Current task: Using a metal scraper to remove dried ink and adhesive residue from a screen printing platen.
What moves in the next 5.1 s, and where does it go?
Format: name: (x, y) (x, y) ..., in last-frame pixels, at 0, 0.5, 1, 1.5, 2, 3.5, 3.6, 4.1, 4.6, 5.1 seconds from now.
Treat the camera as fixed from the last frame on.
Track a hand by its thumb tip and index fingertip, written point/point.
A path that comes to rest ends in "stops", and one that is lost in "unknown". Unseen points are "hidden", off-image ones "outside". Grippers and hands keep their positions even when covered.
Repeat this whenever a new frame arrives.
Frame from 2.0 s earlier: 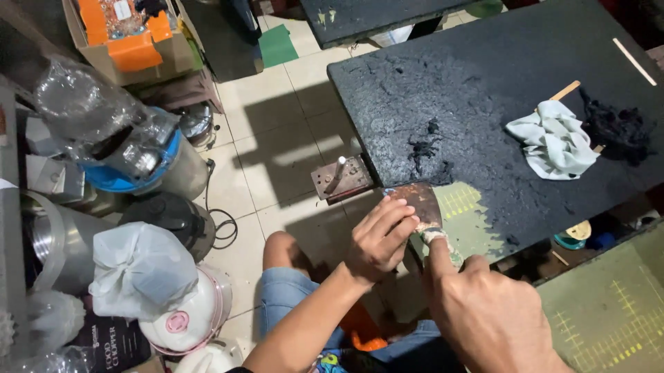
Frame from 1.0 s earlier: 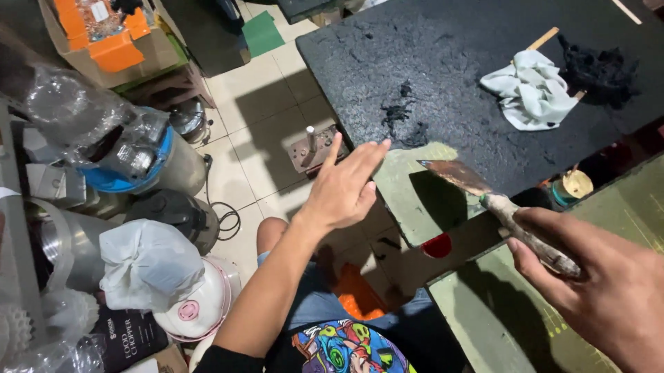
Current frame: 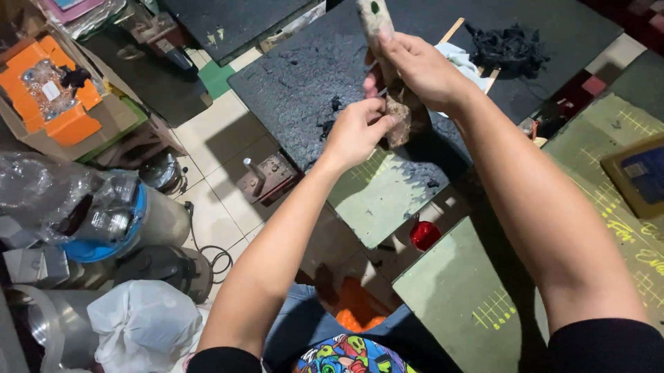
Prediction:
rusty metal scraper with pale handle: (390, 81) (404, 89) (404, 94) (407, 90) (405, 93) (418, 104) (417, 107) (439, 82) (415, 99) (413, 105)
left hand: (396, 118)/(385, 125) (404, 119)/(394, 125) (402, 122)/(387, 126) (405, 118)/(408, 119) (404, 125)/(403, 112) (410, 135)/(393, 138) (409, 138)/(390, 141) (426, 119)/(431, 118) (407, 133)/(391, 139) (411, 136)/(406, 134)
right hand: (381, 36)/(370, 67) (401, 37)/(388, 61) (402, 40)/(388, 63) (404, 31)/(400, 56) (400, 43)/(394, 62) (426, 52)/(413, 75) (423, 55)/(411, 79) (447, 20)/(423, 52) (417, 44)/(407, 72) (407, 45)/(399, 75)

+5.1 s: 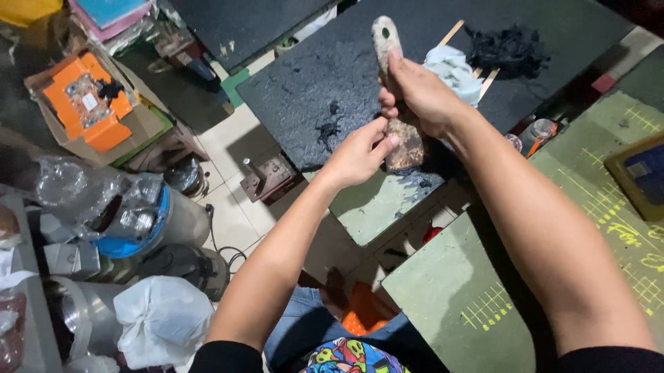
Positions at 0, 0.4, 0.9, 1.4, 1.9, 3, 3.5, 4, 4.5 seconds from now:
rusty metal scraper with pale handle: (399, 106) (410, 99) (406, 111) (428, 93) (415, 103) (423, 101) (428, 106) (415, 115) (407, 124)
left hand: (398, 136)/(395, 135) (406, 133)/(385, 137) (402, 144)/(381, 148) (419, 126)/(406, 134) (412, 140)/(394, 146) (414, 135)/(400, 144) (419, 143)/(401, 154) (408, 151)/(388, 157) (404, 156)/(382, 161)
right hand: (390, 48)/(385, 77) (404, 44)/(401, 74) (399, 67)/(394, 86) (432, 31)/(415, 62) (413, 60)/(410, 85) (429, 33)/(409, 69) (420, 62)/(409, 85) (410, 70)/(401, 93) (400, 75)/(392, 99)

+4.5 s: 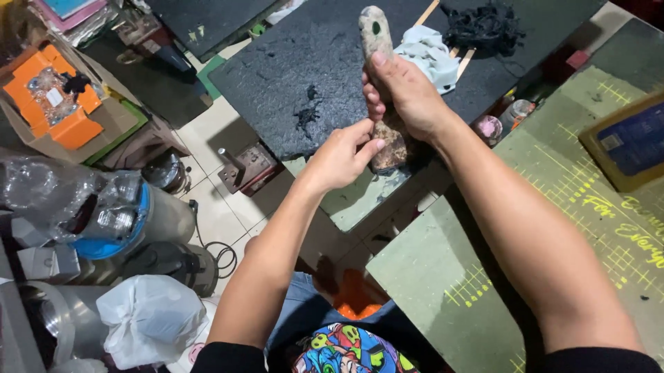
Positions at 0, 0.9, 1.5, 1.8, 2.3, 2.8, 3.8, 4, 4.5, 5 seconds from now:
rusty metal scraper with pale handle: (384, 106) (378, 106) (392, 101) (429, 35) (466, 104) (427, 105) (496, 71) (475, 61) (448, 72) (441, 74)
left hand: (382, 139)/(361, 146) (381, 141)/(360, 154) (374, 132)/(376, 145) (377, 174)/(370, 140) (385, 180)/(384, 183) (294, 124)/(302, 119) (324, 98)/(304, 73) (361, 103)/(350, 71) (425, 117)/(409, 125) (419, 114)/(394, 121)
right hand: (373, 55)/(367, 80) (366, 44)/(364, 76) (392, 31)/(377, 65) outside/(449, 6) (481, 126)/(474, 86) (453, 146)/(434, 137) outside outside outside/(455, 13) outside/(442, 7)

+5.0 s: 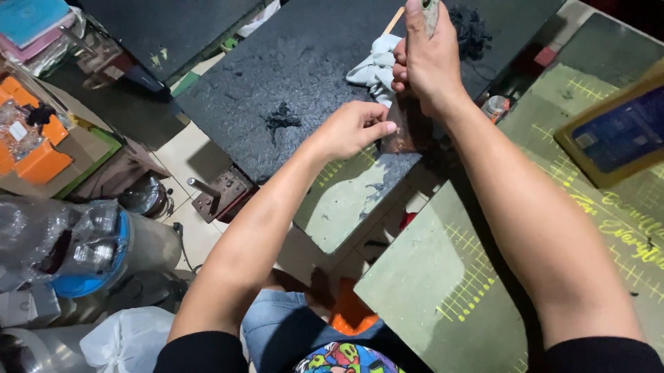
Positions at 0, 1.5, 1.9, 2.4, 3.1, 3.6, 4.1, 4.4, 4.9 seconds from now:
rusty metal scraper with pale handle: (413, 83) (401, 88) (398, 92) (399, 96) (407, 85) (407, 93) (405, 94) (407, 95) (407, 100)
left hand: (396, 124)/(371, 133) (383, 130)/(382, 137) (385, 132)/(383, 139) (384, 136)/(388, 141) (388, 131)/(385, 139) (386, 131)/(375, 140) (387, 134)/(387, 138) (386, 135)/(384, 141) (387, 140)/(392, 144)
right hand: (411, 0)/(407, 15) (394, 7)/(388, 39) (392, 9)/(389, 42) (398, 12)/(392, 46) (400, 5)/(403, 42) (400, 6)/(395, 44) (396, 10)/(390, 45) (405, 12)/(402, 45) (405, 16)/(407, 53)

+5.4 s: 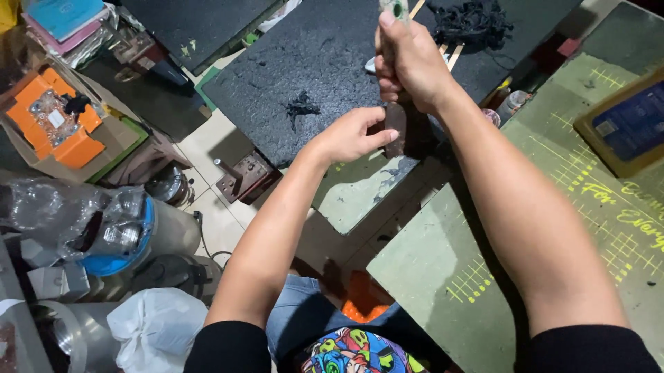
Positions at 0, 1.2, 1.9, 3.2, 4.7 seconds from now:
rusty metal scraper with pale handle: (394, 89) (338, 113) (356, 116) (421, 58) (490, 80)
left hand: (397, 132)/(391, 138) (356, 149)/(344, 166) (370, 154)/(359, 171) (381, 105)/(383, 122) (447, 124)/(439, 126)
right hand: (383, 11)/(384, 50) (289, 59)/(320, 91) (310, 54)/(334, 96) outside outside/(508, 6)

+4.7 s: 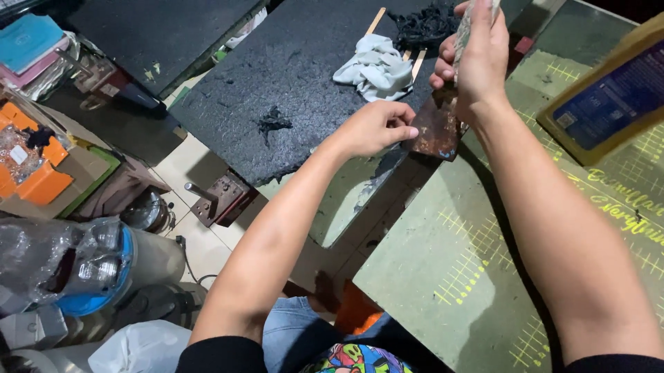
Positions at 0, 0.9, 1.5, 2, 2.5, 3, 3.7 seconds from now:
rusty metal scraper with pale handle: (452, 85) (444, 83) (437, 83) (432, 83) (428, 81) (427, 79) (427, 85)
left hand: (417, 130)/(410, 132) (410, 130)/(393, 133) (408, 133)/(396, 135) (402, 138)/(380, 135) (400, 134)/(385, 138) (401, 132)/(388, 137) (399, 140)/(376, 140)
right hand: (483, 0)/(461, 14) outside/(450, 19) outside/(438, 16) outside/(425, 29) outside/(423, 24) outside/(425, 23) outside/(419, 34)

